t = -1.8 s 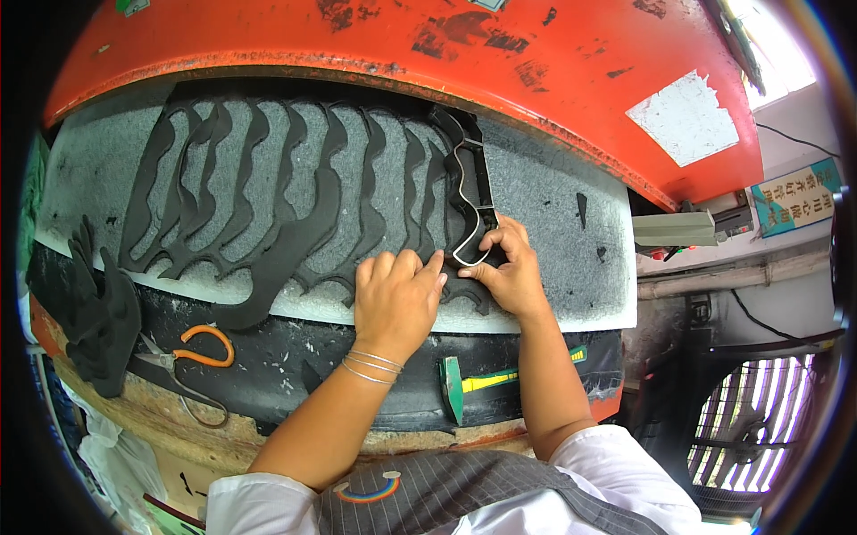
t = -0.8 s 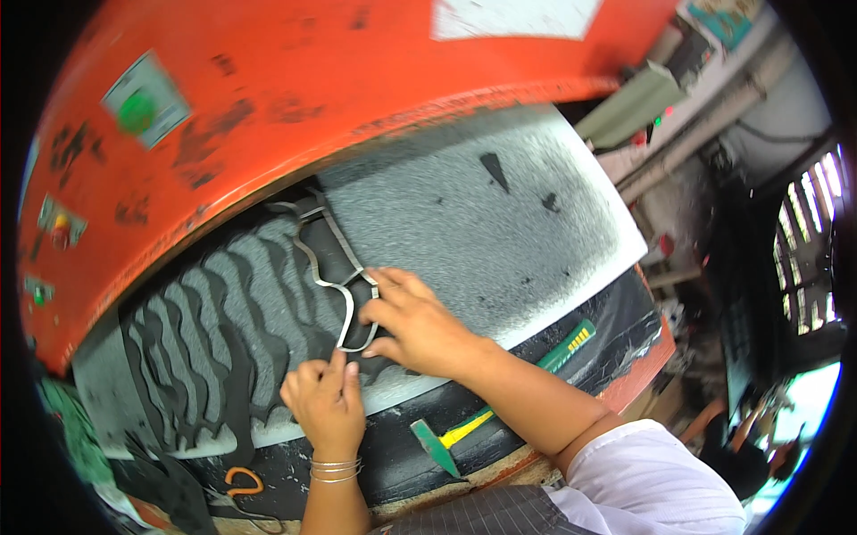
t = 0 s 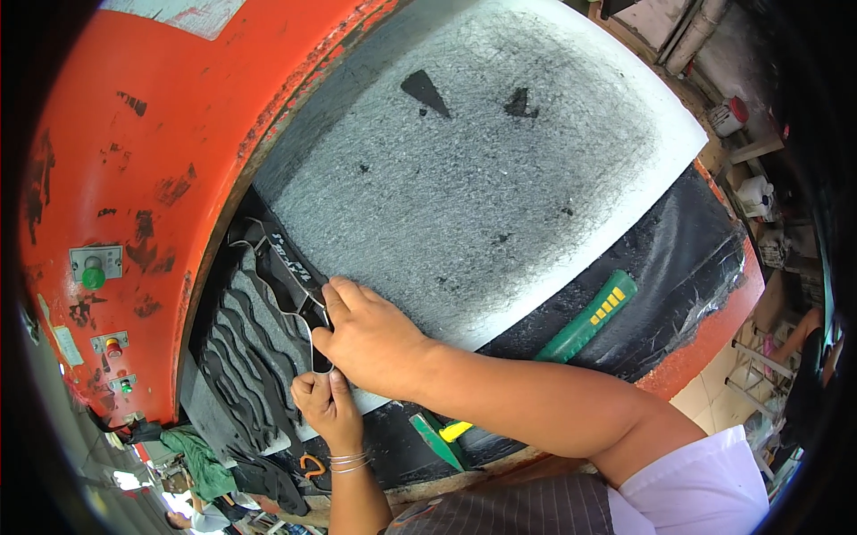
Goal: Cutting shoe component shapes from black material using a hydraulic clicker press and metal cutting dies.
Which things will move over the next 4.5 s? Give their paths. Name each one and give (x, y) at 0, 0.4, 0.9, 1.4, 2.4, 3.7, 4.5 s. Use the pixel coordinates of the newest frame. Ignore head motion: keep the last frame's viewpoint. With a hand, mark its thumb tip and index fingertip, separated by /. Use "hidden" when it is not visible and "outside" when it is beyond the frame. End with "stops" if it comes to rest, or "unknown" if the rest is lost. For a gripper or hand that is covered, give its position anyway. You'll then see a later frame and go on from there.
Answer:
wavy metal cutting die: (285, 285) (304, 302) (333, 296) (337, 290) (336, 294) (276, 437) hidden
left hand: (336, 372)/(336, 381) (351, 376)/(345, 375) (371, 385)/(357, 377) (365, 384)/(354, 377) unknown
right hand: (340, 353)/(336, 333) (356, 358)/(346, 336) (396, 370)/(385, 348) (405, 362)/(391, 338) (397, 368)/(384, 347) (292, 448)/(247, 416) (405, 474)/(392, 443)

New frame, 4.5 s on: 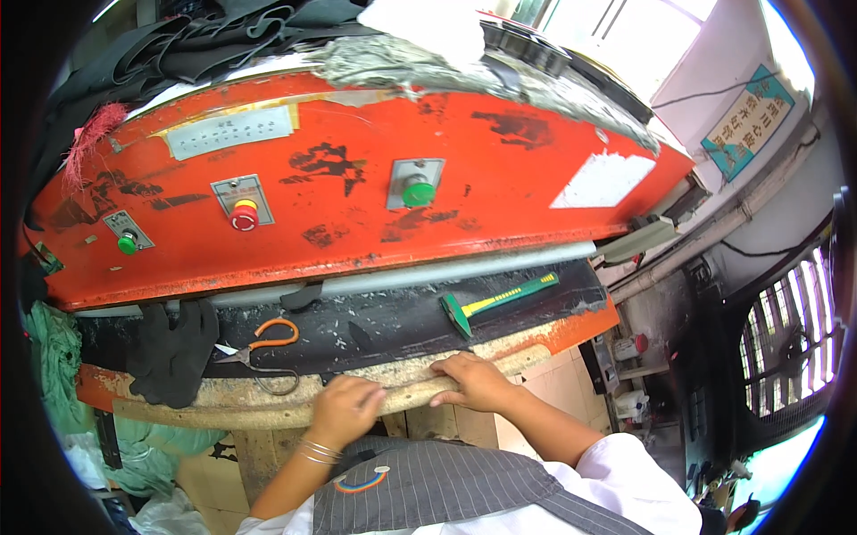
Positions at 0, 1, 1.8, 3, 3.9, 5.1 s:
wavy metal cutting die: hidden (441, 226) (442, 251) (448, 257) (583, 263) (410, 436)
curved black cut piece: hidden hidden hidden hidden (581, 270) (417, 441)
left hand: (377, 391)/(372, 384) (437, 295)/(434, 282) (444, 325)/(444, 310) (451, 318)/(454, 312) (449, 316)/(444, 301) (465, 446)/(423, 429)
right hand: (434, 401)/(436, 368) (440, 273)/(438, 268) (452, 309)/(453, 300) (460, 322)/(461, 315) (629, 301)/(620, 282) (453, 467)/(424, 458)

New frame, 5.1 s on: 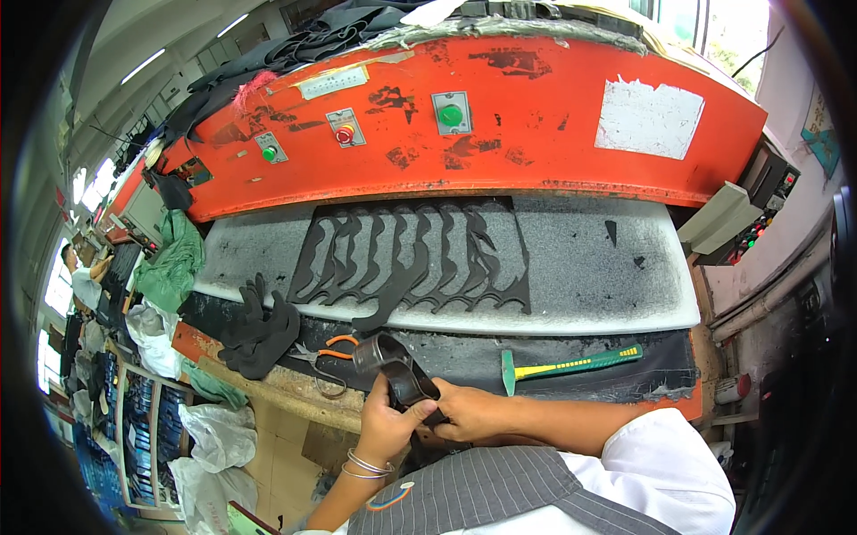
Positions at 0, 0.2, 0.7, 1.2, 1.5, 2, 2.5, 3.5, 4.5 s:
wavy metal cutting die: (399, 379) (389, 363) (444, 361) (429, 374) (424, 380) (427, 374) (427, 374) (427, 374) (433, 386)
large black material sheet: (412, 254) (412, 254) (412, 254) (412, 254) (412, 254) (412, 254) (399, 254) (381, 264) (362, 273)
curved black cut piece: (402, 385) (392, 373) (211, 333) (298, 338) hidden hidden hidden hidden hidden
pile of black cut pieces: (258, 332) (258, 332) (258, 332) (248, 323) (254, 319) (222, 303) stops
left hand: (436, 403)/(410, 375) (413, 392)/(389, 364) (214, 351)/(211, 347) (285, 364)/(283, 343) (266, 353)/(252, 309) (261, 292)/(244, 262) (314, 221)/(312, 232) (295, 269)/(283, 276) (338, 366)/(348, 344)
right hand: (431, 431)/(408, 409) (408, 423)/(400, 401) (451, 408)/(458, 396) (434, 412)/(446, 389) (422, 403)/(436, 380) (450, 306)/(479, 274) (498, 208)/(526, 214) (496, 286)/(512, 286) (452, 409)/(463, 371)

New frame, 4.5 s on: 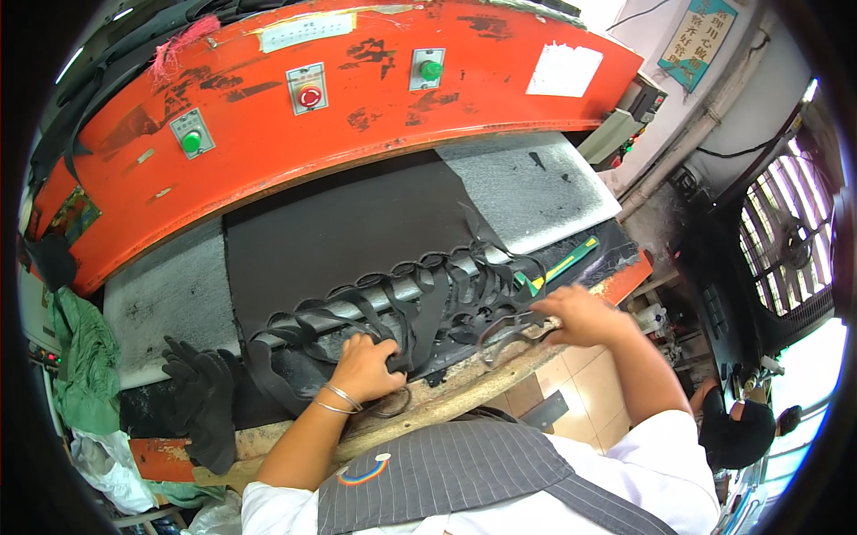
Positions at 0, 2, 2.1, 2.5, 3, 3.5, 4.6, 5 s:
wavy metal cutting die: (517, 334) (587, 159) (583, 171) (560, 171) (552, 188) (495, 185) (551, 183) (498, 187)
large black material sheet: (362, 267) (397, 236) stops
left hand: (401, 380)/(392, 352) (387, 237)/(383, 216) (378, 241)/(372, 221) (448, 232)/(449, 215) (457, 249)/(458, 230) (459, 259)/(457, 241) (473, 262)/(471, 244) (456, 258)/(456, 241)
right hand: (548, 341)/(535, 306) (566, 214)/(565, 193) (566, 212)/(565, 191) (541, 224)/(550, 191) (534, 231)/(542, 206) (514, 242)/(514, 231) (543, 216)/(551, 201) (502, 232)/(512, 215)

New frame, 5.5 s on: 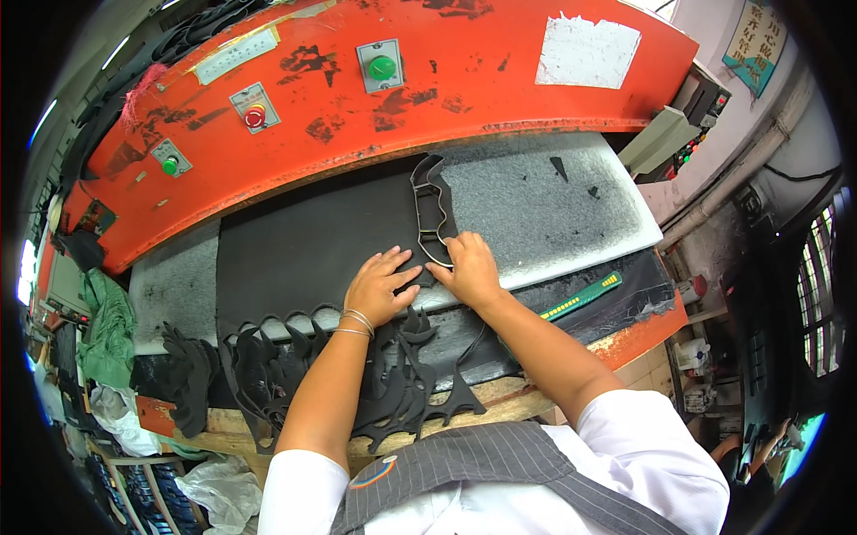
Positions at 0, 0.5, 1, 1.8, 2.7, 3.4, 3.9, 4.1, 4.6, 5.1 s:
wavy metal cutting die: (430, 211) (429, 203) (423, 196) (435, 216) (446, 214) (540, 209) (528, 208) stops
large black material sheet: (328, 265) (328, 265) (328, 265) (328, 265) (328, 265) (342, 299) (313, 305) (272, 330) (293, 310) (297, 324)
orange-handled scissors: hidden hidden hidden hidden hidden (360, 401) (356, 401) (383, 394) (375, 360) (481, 326)
left hand: (415, 289)/(418, 269) (411, 287)/(415, 262) (408, 282)/(414, 255) (421, 296)/(426, 271) (344, 407)/(342, 398) (239, 369)/(245, 367) (254, 380)/(251, 359) (276, 439)/(255, 400) (330, 452)/(328, 427) (324, 448)/(328, 433)
right hand: (432, 267)/(446, 245) (444, 271)/(449, 233) (445, 266)/(445, 232) (456, 280)/(457, 242) (465, 279)/(468, 266) (532, 260)/(542, 235) (348, 416)/(340, 397) (376, 415)/(362, 392) (373, 395)/(365, 370) (474, 365)/(485, 342)

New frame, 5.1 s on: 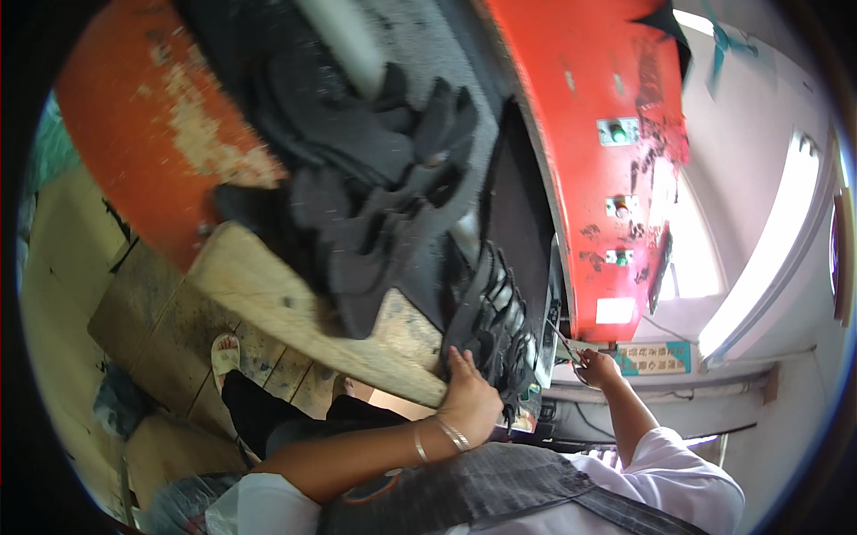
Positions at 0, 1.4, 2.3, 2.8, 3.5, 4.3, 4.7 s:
large black material sheet: (509, 261) (556, 293) (532, 283) (538, 281) (529, 266) (555, 282) (540, 268)
orange-handled scissors: (572, 354) (550, 350) (544, 344) (542, 336) (527, 326) (522, 323) (526, 317)
left hand: (481, 406)/(470, 388) (546, 379)/(537, 380) (517, 360)/(526, 335) (520, 358)/(531, 344) (509, 355)/(517, 336) (525, 381)/(534, 371) (515, 348)/(529, 307)
right hand: (575, 371)/(583, 363) (572, 361)/(548, 354) (564, 352)/(545, 357) (560, 347)/(545, 349) (548, 339)/(529, 342) (544, 335)/(525, 337) (554, 330)/(528, 330)

